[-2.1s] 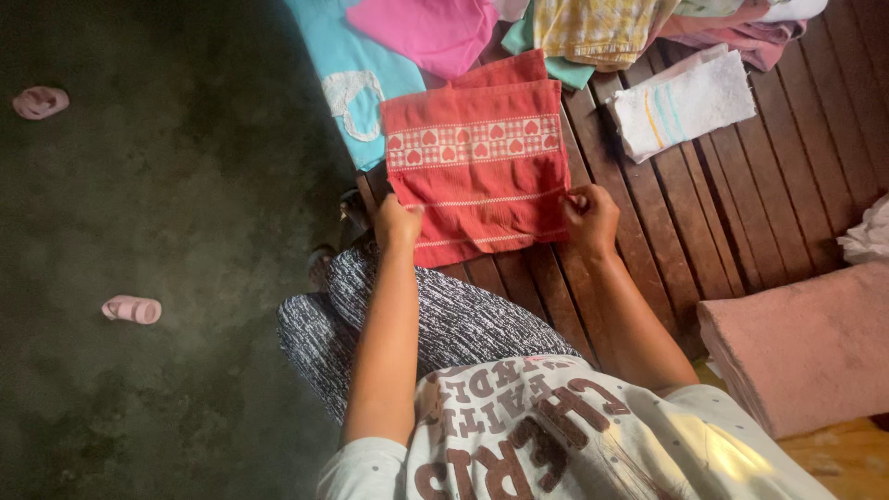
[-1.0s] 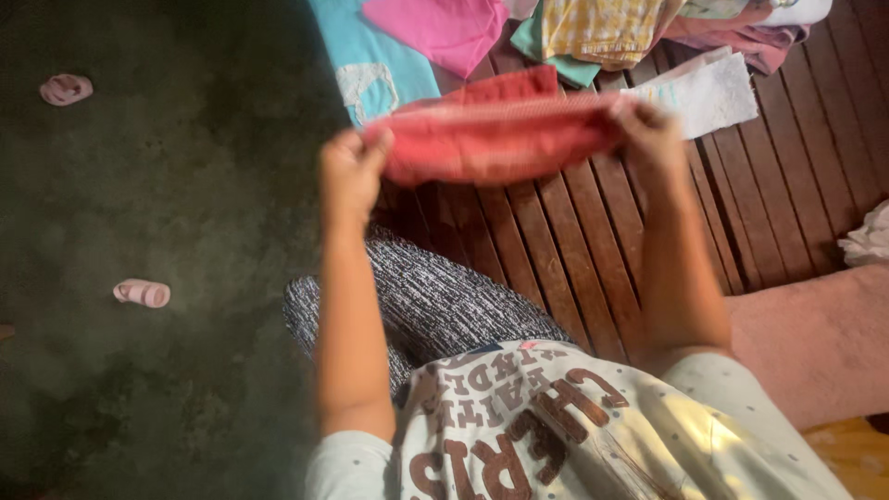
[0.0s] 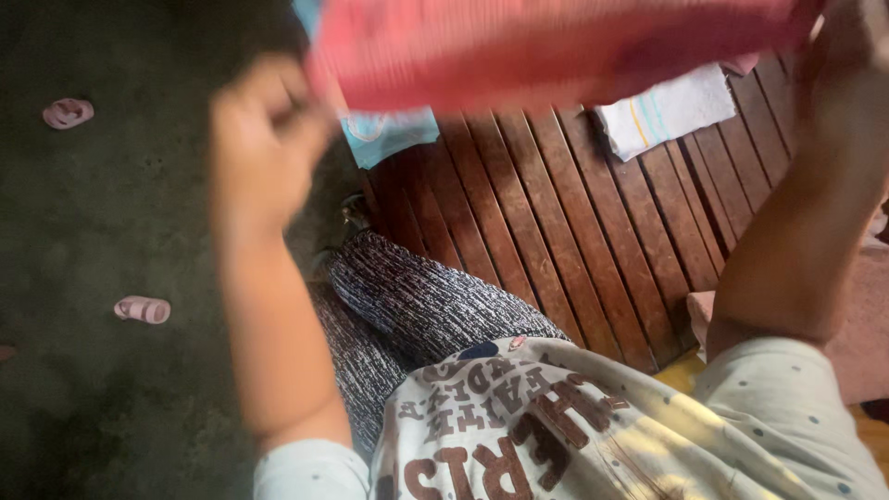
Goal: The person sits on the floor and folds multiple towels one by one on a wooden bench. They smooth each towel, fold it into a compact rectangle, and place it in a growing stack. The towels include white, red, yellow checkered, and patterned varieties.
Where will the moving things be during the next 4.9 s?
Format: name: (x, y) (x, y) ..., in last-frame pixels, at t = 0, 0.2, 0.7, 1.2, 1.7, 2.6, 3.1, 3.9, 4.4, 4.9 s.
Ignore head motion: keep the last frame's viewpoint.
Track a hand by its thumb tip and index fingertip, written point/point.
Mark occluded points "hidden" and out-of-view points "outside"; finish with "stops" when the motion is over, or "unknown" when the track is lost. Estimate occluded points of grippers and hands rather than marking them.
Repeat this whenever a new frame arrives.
red towel with white stripes and hearts: (556, 53) (514, 140) (500, 176) (511, 157) (504, 176) (510, 165) (511, 163) (520, 169) (552, 196) (546, 207)
left hand: (335, 108)/(326, 105) (394, 230)/(378, 214) (412, 268)/(403, 261) (416, 181)/(409, 161) (433, 195)/(409, 162) (439, 195)/(415, 158) (503, 176)/(496, 142) (508, 193)/(503, 158) (534, 166)/(531, 124) (517, 179)/(503, 161)

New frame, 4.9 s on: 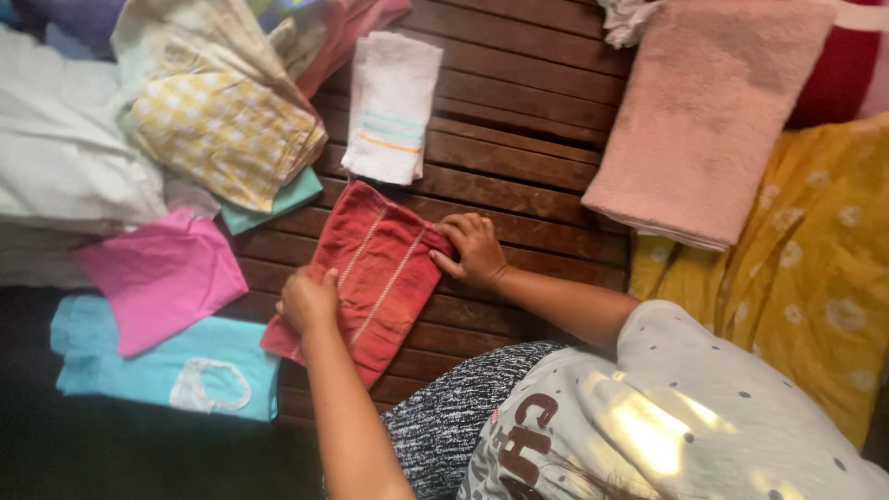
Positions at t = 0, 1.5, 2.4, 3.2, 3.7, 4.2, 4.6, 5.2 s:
red towel with white stripes and hearts: (372, 275) (182, 366) (250, 341) (248, 323) (310, 310) (327, 309) (354, 232) (423, 139)
left hand: (335, 274)/(313, 273) (282, 317)/(285, 323) (328, 282)/(294, 270) (309, 286)/(248, 303) (359, 313)/(344, 309) (361, 313)/(358, 307) (396, 300)/(385, 280) (365, 300)/(358, 290)
right hand: (433, 256)/(439, 232) (332, 209)/(332, 206) (333, 272)/(308, 256) (346, 232)/(343, 184) (360, 217)/(358, 186) (377, 260)/(380, 236) (418, 190)/(408, 185) (482, 81)/(505, 48)

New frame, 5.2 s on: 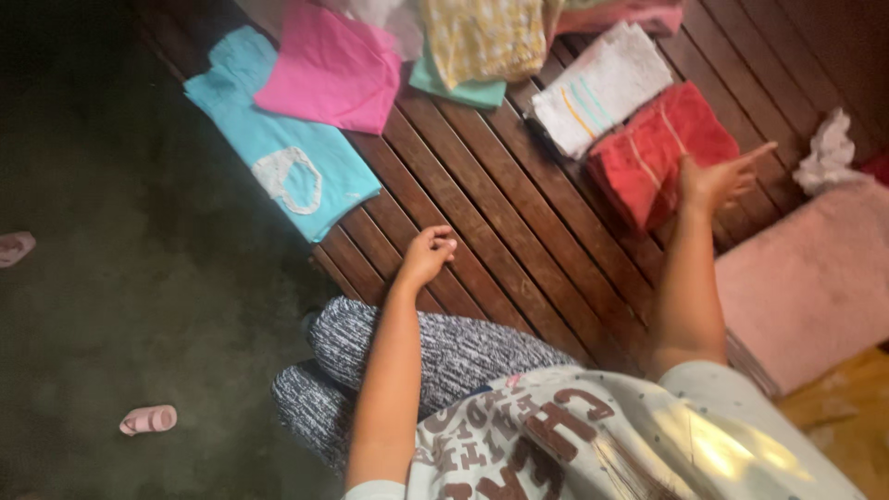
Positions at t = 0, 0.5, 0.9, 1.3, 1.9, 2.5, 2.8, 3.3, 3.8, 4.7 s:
red towel with white stripes and hearts: (661, 153) (539, 450) stops
yellow checkered cloth: (486, 39) (486, 39) (463, 13) (426, 35) (404, 266) (410, 191) (414, 235) (394, 245) (396, 291) (363, 328)
left hand: (453, 243)/(449, 230) (446, 239)/(440, 227) (443, 237)/(441, 225) (415, 169)/(405, 159) (333, 228)/(312, 201) (296, 293)/(260, 261) (269, 317)/(236, 290) (156, 371)/(126, 360) (162, 293)/(155, 288) (446, 300)/(409, 275)
right hand: (695, 144)/(740, 132) (507, 68)/(497, 45) (506, 56)/(499, 49) (457, 49)/(454, 44) (527, 59)/(497, 65) outside outside outside (626, 78)/(620, 74) (457, 301)/(421, 276)

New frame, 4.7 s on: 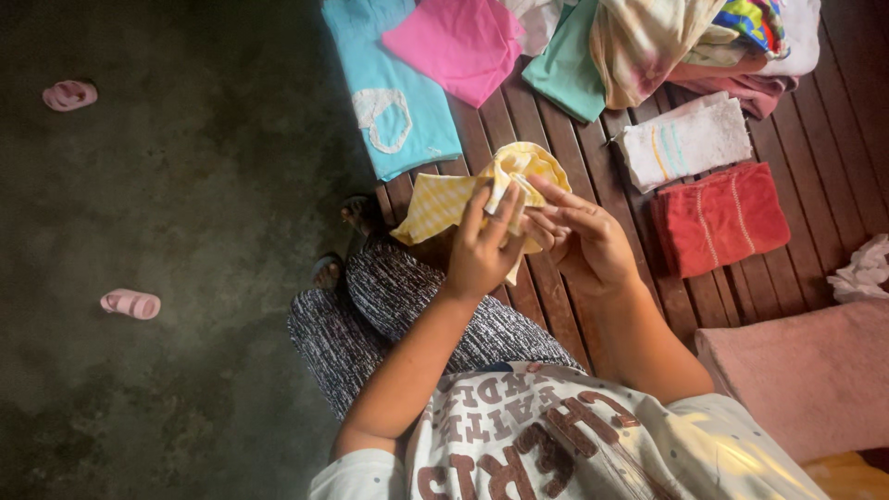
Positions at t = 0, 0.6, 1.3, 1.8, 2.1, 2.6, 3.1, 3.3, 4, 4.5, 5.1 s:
yellow checkered cloth: (500, 187) (486, 226) (504, 203) (528, 207) (570, 210) (548, 174) (616, 103) (551, 125) (533, 151) stops
left hand: (527, 228)/(514, 187) (465, 227)/(465, 213) (414, 204)/(406, 191) (376, 220)/(376, 202) (399, 222)/(392, 199) (415, 163)/(419, 145) (454, 197)/(504, 180) (468, 209)/(485, 211) (450, 231)/(458, 228) (467, 215)/(466, 209) (453, 232)/(460, 221)
right hand: (562, 213)/(536, 183) (538, 220)/(539, 202) (635, 180)/(634, 158) (720, 189)/(723, 172) (772, 163)/(786, 141) (753, 115)/(764, 113) (788, 116)/(773, 115) (672, 212)/(659, 208) (609, 258)/(599, 247) (603, 261)/(590, 253) (602, 259)/(587, 250)

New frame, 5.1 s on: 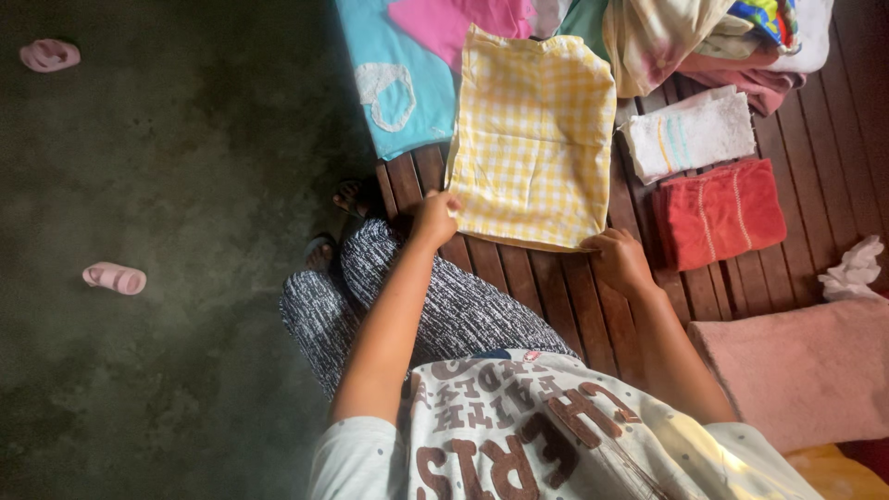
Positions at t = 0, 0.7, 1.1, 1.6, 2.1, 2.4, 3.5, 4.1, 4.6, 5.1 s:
yellow checkered cloth: (533, 143) (527, 188) (528, 192) (530, 197) (530, 195) (528, 196) (532, 192) (531, 189) (531, 188) (581, 84)
left hand: (449, 222)/(457, 210) (452, 244)/(442, 231) (461, 245)/(441, 216) (461, 244)/(443, 221) (457, 242)/(444, 227) (464, 242)/(444, 223) (456, 218)/(441, 224) (467, 159)/(458, 177) (462, 162)/(455, 166) (454, 69)/(447, 57)
right hand: (599, 254)/(584, 246) (601, 258)/(584, 256) (605, 99)/(593, 84) (593, 132)/(596, 118) (581, 115)/(579, 107) (581, 130)/(591, 121) (622, 82)/(633, 70) (599, 188)/(601, 199) (604, 182)/(612, 177) (717, 79)/(733, 69)

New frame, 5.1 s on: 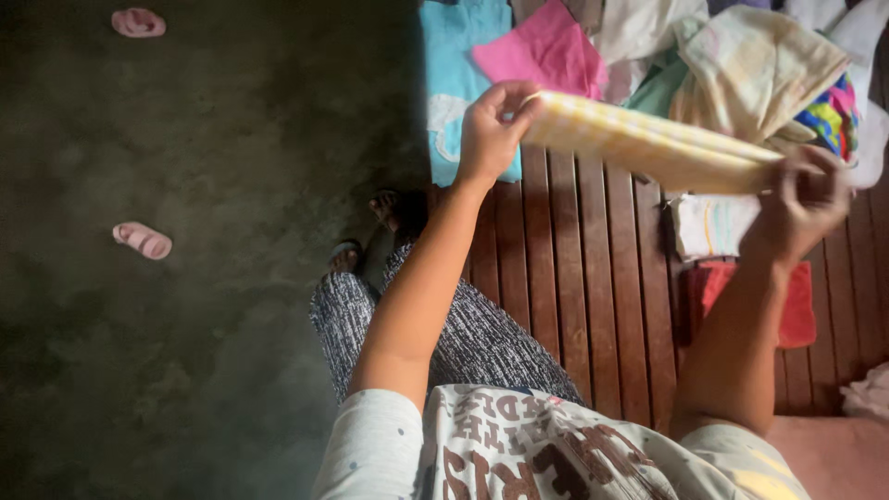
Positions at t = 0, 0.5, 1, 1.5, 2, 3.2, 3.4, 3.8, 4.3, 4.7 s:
yellow checkered cloth: (650, 146) (564, 212) (567, 239) (568, 244) stops
left hand: (537, 110)/(532, 98) (489, 245)/(489, 233) (495, 256)/(491, 255) (501, 223)/(508, 210) (514, 224)/(515, 216) (518, 212)/(518, 193) (522, 211)/(519, 191) (530, 206)/(526, 196) (532, 207)/(524, 207) (522, 199)/(524, 199)
right hand: (779, 167)/(796, 161) (626, 268)/(626, 264) (619, 271)/(627, 253) (532, 209)/(531, 184) (531, 208)/(524, 186) (529, 195)/(529, 184) (530, 189)/(532, 182) (528, 196)/(530, 191) (534, 196)/(536, 192) (567, 226)/(588, 219)

